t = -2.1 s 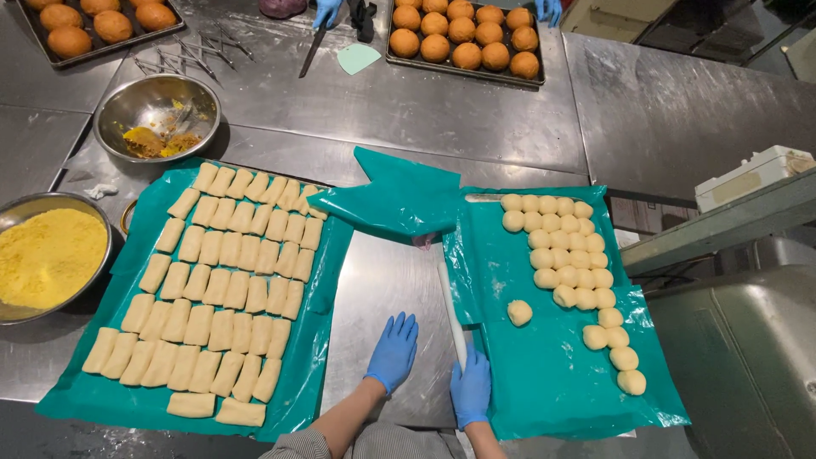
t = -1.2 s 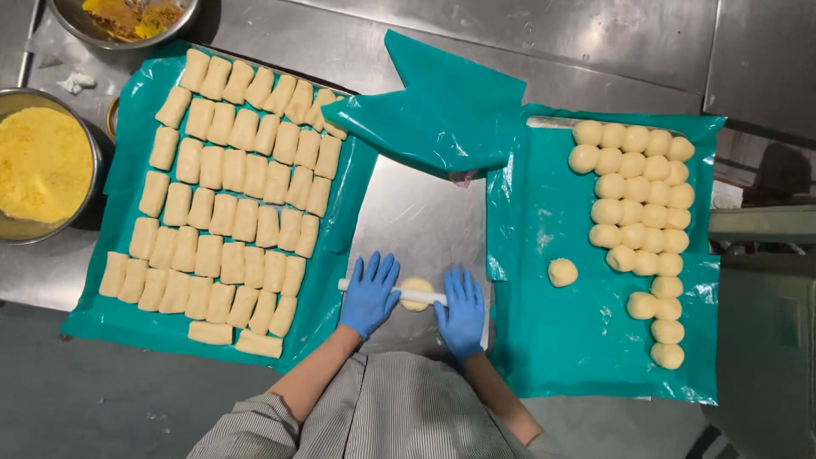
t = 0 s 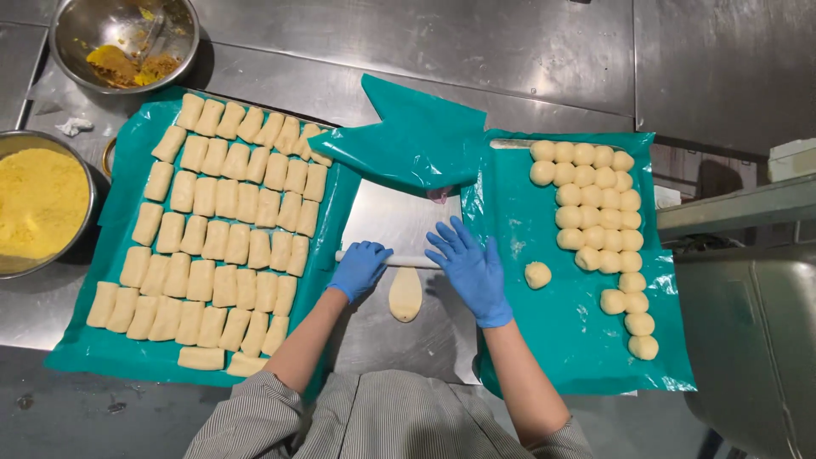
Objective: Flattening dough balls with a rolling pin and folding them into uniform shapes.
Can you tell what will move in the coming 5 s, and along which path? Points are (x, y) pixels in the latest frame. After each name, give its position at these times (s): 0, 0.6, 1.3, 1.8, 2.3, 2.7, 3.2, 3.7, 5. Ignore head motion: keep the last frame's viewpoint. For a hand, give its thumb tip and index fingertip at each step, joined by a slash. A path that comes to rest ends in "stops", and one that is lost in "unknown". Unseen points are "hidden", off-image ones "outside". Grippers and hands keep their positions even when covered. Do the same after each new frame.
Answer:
white rolling pin: (398, 260) (408, 271) (408, 313) (407, 347) (469, 289) (469, 296) stops
piece of dough: (405, 292) (407, 283) (411, 288) (411, 301) (411, 321) (419, 311) (412, 320) (413, 308) (411, 314)
left hand: (386, 268)/(391, 250) (402, 223)/(405, 205) (395, 307)/(383, 275) (381, 363)/(381, 330) (427, 289)/(421, 259) (422, 310)/(419, 278) (405, 357)/(407, 313) (410, 322)/(399, 287) (404, 320)/(405, 297)
right hand: (491, 235)/(451, 219) (439, 230)/(438, 215) (422, 313)/(440, 286) (426, 359)/(427, 342) (466, 324)/(479, 313) (435, 307)/(441, 286) (407, 351)/(426, 312) (414, 317)/(436, 289) (415, 323)/(420, 303)

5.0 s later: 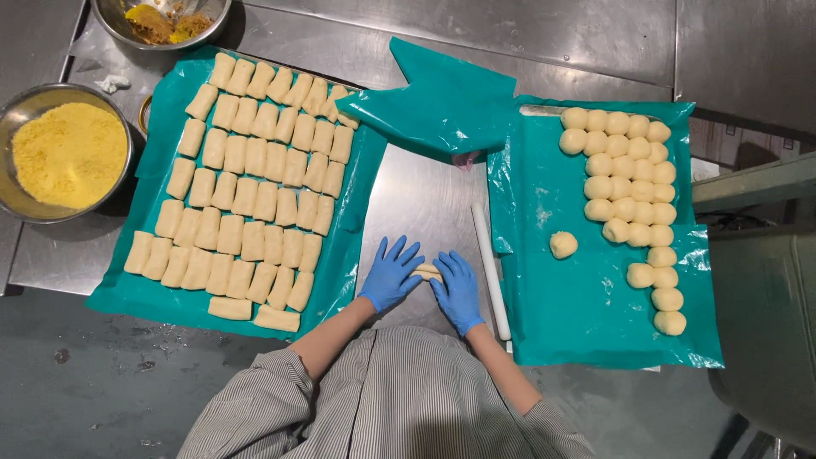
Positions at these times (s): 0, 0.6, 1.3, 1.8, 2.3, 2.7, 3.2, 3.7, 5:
piece of dough: (427, 272) (412, 285) (261, 257) (180, 286) (190, 288) stops
piece of dough: (573, 140) (573, 140) (573, 140) (573, 140) (573, 140) (573, 140) (573, 140) (573, 140) (433, 254)
left hand: (420, 277)/(422, 256) (412, 268)/(415, 256) (263, 253)/(259, 243) (162, 282)/(155, 272) (170, 281)/(170, 282) (176, 286)/(168, 286) (178, 293)/(166, 278) (389, 225)/(386, 223) (430, 253)/(425, 239)
right hand: (431, 280)/(437, 260) (430, 280)/(416, 276) (361, 256)/(356, 234) (412, 255)/(407, 243) (413, 265)/(409, 252) (418, 266)/(413, 254) (414, 267)/(408, 257) (553, 150)/(553, 153) (447, 265)/(451, 247)

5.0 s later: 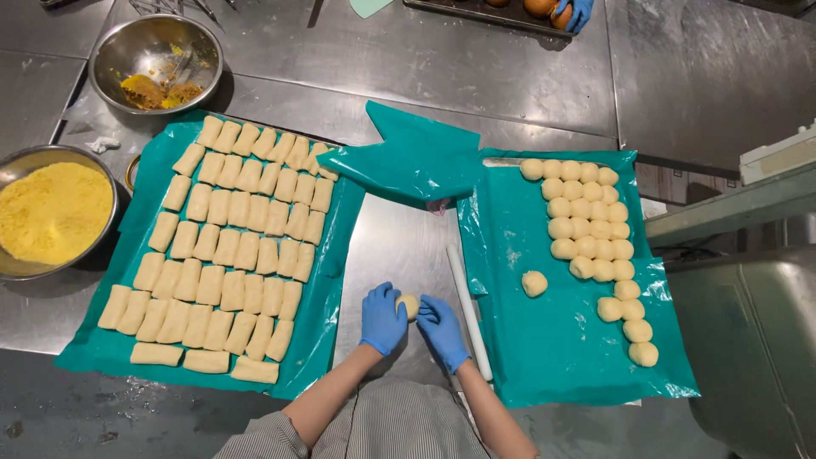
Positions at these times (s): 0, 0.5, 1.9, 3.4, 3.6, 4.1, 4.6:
white rolling pin: (469, 312) (461, 305) (398, 291) (431, 327) (467, 322) (470, 332) (470, 332)
piece of dough: (407, 307) hidden (401, 297) (406, 323) (408, 339) stops
left hand: (403, 306)/(398, 293) (426, 312)/(424, 287) (388, 267)/(379, 238) (392, 309)/(390, 289) (420, 293)/(409, 266) (415, 308)/(408, 279) (415, 326)/(408, 293)
right hand: (421, 317)/(423, 299) (465, 336)/(477, 322) (419, 297)/(415, 284) (440, 367)/(446, 357) (462, 348)/(471, 341) (448, 355)/(452, 330) (450, 354)/(454, 331)

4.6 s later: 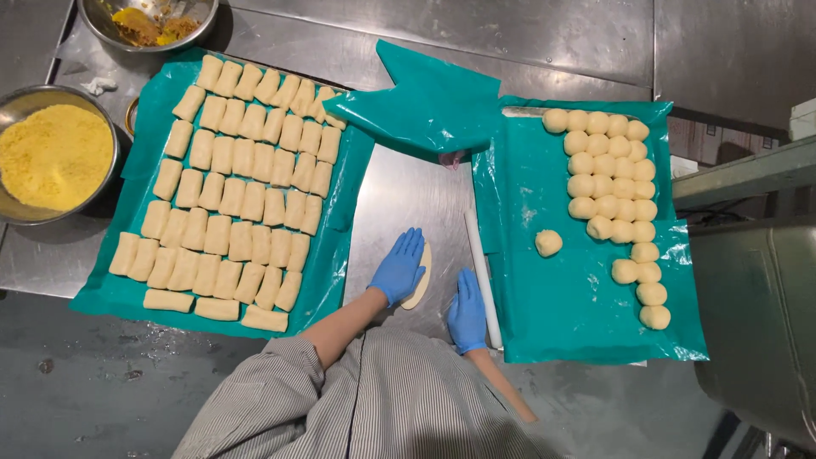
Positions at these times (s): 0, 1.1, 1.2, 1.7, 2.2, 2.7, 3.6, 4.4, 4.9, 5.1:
piece of dough: (418, 277) (415, 271) (415, 271) (416, 264) (415, 266) (411, 271) (260, 252) (132, 285) (132, 286) (97, 308)
left hand: (425, 268)/(420, 236) (411, 285)/(398, 244) (415, 297)/(406, 259) (412, 271)/(399, 238) (410, 275)/(409, 251) (410, 279)/(405, 265) (245, 252)/(253, 244) (114, 275)/(105, 268) (106, 289)/(94, 287) (126, 251)/(118, 247)
right hand: (459, 296)/(464, 274) (409, 288)/(435, 251) (409, 292)/(435, 255) (412, 274)/(437, 243) (412, 272)/(419, 252) (411, 277)/(414, 264) (370, 286)/(368, 260) (416, 289)/(415, 270) (417, 292)/(416, 274) (414, 297)/(413, 280)

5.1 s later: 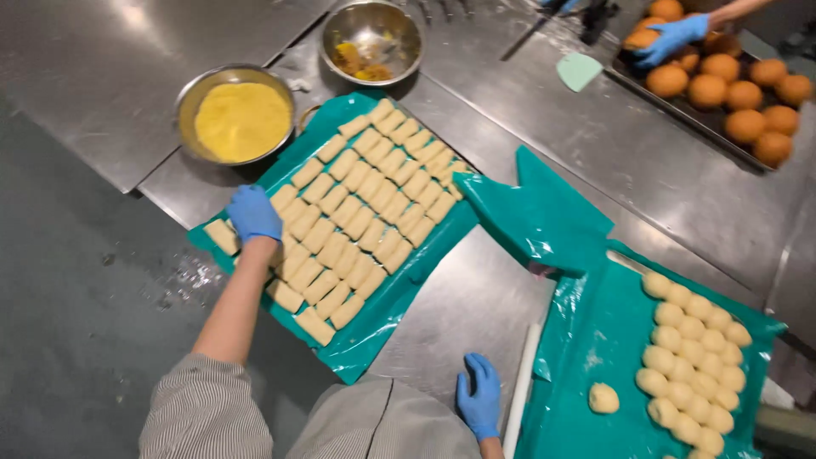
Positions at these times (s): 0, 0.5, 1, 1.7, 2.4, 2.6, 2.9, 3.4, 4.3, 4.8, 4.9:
green plastic sheet: (538, 217) (539, 203) (435, 264) (439, 283) (391, 221) (354, 195) (351, 187) (351, 173) (383, 162) (387, 171) (389, 159)
left hand: (264, 204)/(260, 198) (521, 206)/(512, 204) (373, 246)/(395, 223) (394, 243)/(343, 164) (366, 106)/(354, 99) (339, 94)/(325, 88) (332, 95)/(321, 93) (323, 74)/(310, 71) (339, 78)/(329, 71) (391, 87)/(368, 69) (419, 97)/(394, 75)
right hand: (464, 371)/(472, 355) (464, 369)/(473, 354) (523, 308)/(522, 285) (471, 354)/(467, 334) (492, 259)/(487, 236) (471, 212)/(469, 211) (415, 235)/(431, 233) (431, 225)/(432, 235) (486, 163)/(495, 162) (497, 269)/(516, 255) (508, 302)/(527, 290)

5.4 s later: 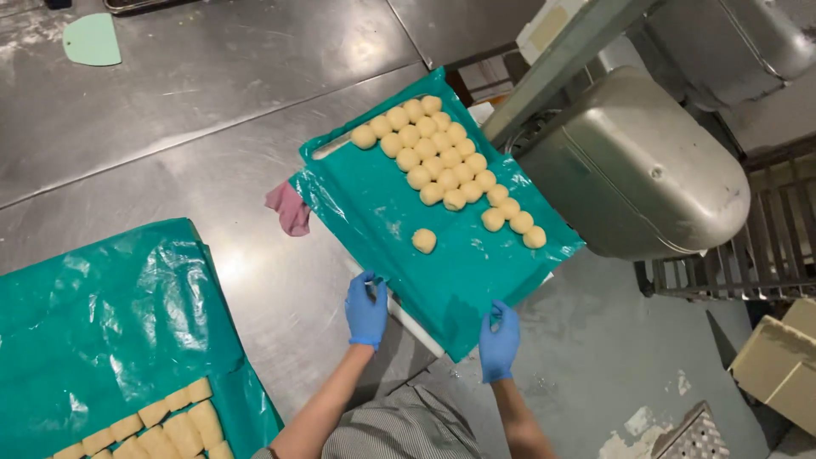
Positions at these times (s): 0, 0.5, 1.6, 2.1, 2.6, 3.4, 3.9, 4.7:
green plastic sheet: (474, 265) (474, 265) (474, 265) (474, 265) (474, 265) (482, 273) (516, 288) (370, 352)
dough ball: (423, 240) (428, 251) (365, 207) (365, 207) (365, 207) (365, 207) (365, 207) hidden
bunch of dough balls: (498, 208) (498, 208) (496, 212) (468, 201) (386, 200) (386, 200) (386, 200) hidden
bunch of dough balls: (528, 229) (544, 242) (527, 228) (559, 234) (452, 177) stops
left hand: (380, 284)/(368, 274) (441, 269)/(435, 245) (516, 235)/(519, 208) (503, 202)/(489, 178) (439, 229)/(418, 214) (422, 332)/(417, 345) (441, 339)/(435, 341) outside
right hand: (487, 314)/(495, 303) (494, 239)/(521, 214) (528, 231)/(541, 209) (568, 221)/(571, 214) (515, 198)/(528, 150) (557, 219)/(559, 226) (605, 247)/(608, 249) (475, 233)/(473, 245)

